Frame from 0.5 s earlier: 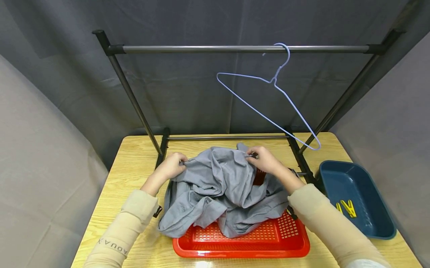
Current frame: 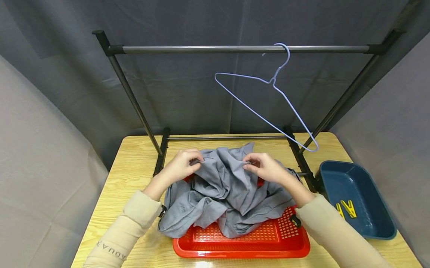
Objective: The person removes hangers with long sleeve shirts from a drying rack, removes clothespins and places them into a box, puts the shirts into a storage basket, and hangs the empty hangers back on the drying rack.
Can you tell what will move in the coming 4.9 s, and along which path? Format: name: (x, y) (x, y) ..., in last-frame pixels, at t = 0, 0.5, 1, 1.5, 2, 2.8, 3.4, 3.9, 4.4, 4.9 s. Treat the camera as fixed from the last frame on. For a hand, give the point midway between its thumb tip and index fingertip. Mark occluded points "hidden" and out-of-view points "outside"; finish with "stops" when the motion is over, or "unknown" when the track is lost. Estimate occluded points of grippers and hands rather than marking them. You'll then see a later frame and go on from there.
gray long sleeve shirt: (229, 190) (231, 192) (230, 195) (230, 195) (229, 195) (228, 195) (227, 194) (229, 195) (233, 199) (233, 200)
left hand: (209, 162) (220, 180) (220, 191) (220, 193) (197, 168) (178, 180) (173, 160) (193, 161) (225, 192) (222, 203)
right hand: (248, 165) (249, 191) (245, 205) (244, 206) (248, 165) (250, 153) (253, 159) (251, 180) (249, 196) (247, 205)

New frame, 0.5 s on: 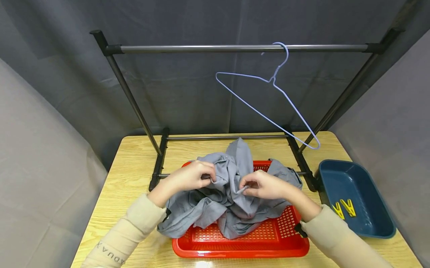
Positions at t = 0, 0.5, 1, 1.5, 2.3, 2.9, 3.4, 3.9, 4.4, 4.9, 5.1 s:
left hand: (219, 180) (219, 191) (219, 193) (196, 168) (178, 180) (172, 160) (192, 160) (224, 191) (222, 202) (220, 201) (212, 178)
right hand: (248, 191) (244, 205) (243, 205) (247, 165) (250, 153) (252, 158) (250, 180) (249, 196) (246, 205) (249, 200) (262, 181)

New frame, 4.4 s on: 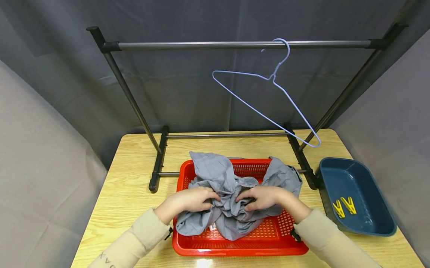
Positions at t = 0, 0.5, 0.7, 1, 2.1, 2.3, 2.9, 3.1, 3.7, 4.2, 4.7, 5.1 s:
left hand: (222, 201) (220, 199) (213, 176) (204, 157) (206, 159) (208, 155) (222, 169) (224, 179) (224, 188) (223, 189) (216, 186) (209, 200)
right hand: (246, 203) (249, 198) (262, 180) (282, 161) (294, 162) (294, 154) (286, 154) (285, 160) (275, 192) (259, 215) (254, 179) (254, 165)

